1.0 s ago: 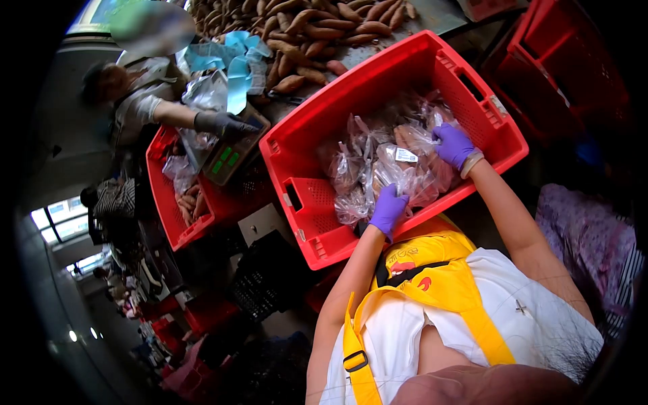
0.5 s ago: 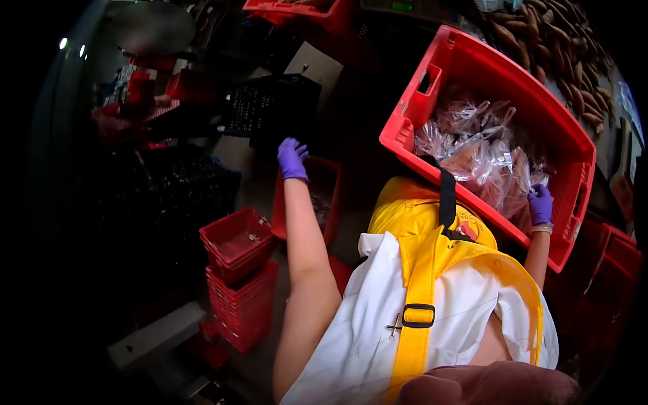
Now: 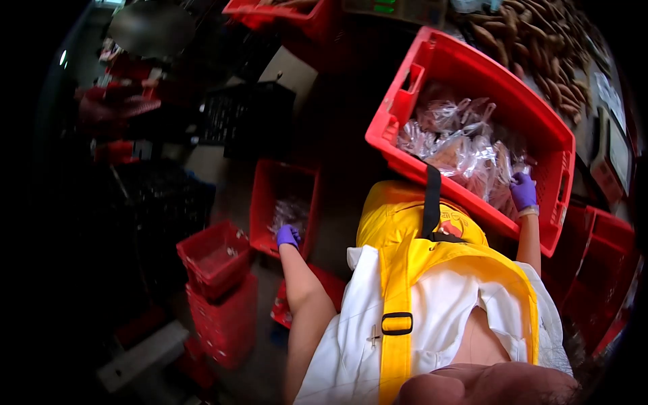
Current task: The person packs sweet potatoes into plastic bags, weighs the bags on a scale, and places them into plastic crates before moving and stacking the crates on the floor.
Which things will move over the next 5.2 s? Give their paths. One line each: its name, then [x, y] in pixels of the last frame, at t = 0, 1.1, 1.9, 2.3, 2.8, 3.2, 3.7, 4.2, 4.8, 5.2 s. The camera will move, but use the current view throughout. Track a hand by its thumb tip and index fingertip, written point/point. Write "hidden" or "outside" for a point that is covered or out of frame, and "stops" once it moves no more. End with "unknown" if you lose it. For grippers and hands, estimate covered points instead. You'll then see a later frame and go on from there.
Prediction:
small clear bag of sweet potatoes: [506, 177] [507, 174] [472, 123] [453, 106] stops
bunch of clear bags of sweet potatoes with white label: [471, 162] [471, 162] [471, 162] [471, 162] [471, 162] [471, 162] [471, 162] [471, 162] [489, 167] [488, 159]
left hand: [291, 225]/[291, 228] [423, 104]/[433, 95] [413, 96]/[424, 88] [412, 97]/[426, 89] [419, 103]/[431, 95] [462, 92]/[473, 89] [435, 75]/[444, 74] [434, 80]/[439, 80] [455, 163]/[495, 183] [483, 167]/[481, 168]
right hand: [512, 182]/[513, 178] [521, 177]/[525, 170] [487, 131]/[489, 129] [467, 98]/[466, 94] [519, 150]/[524, 142] [515, 193]/[519, 189] [515, 193]/[519, 194] [516, 199]/[517, 201] [509, 176]/[535, 177] [505, 167]/[505, 170]

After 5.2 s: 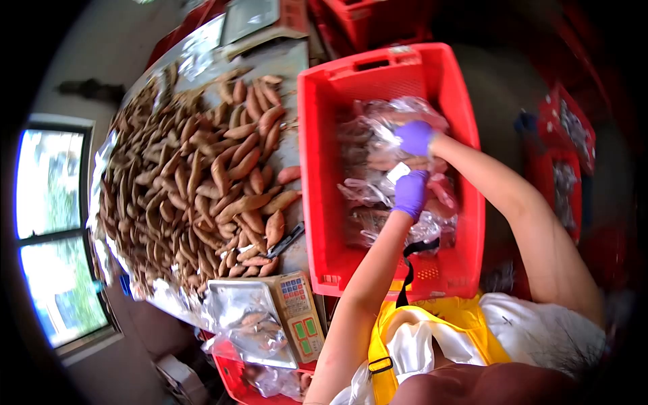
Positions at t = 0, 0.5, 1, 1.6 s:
bunch of clear bags of sweet potatoes with white label: [395, 160] [301, 172] [171, 205] [184, 212]
left hand: [427, 178]/[426, 177] [309, 203]/[306, 180] [183, 214]/[173, 206] [200, 243]/[179, 219]
right hand: [401, 146]/[401, 141] [270, 173]/[271, 165] [159, 229]/[151, 225] [403, 218]/[397, 206]

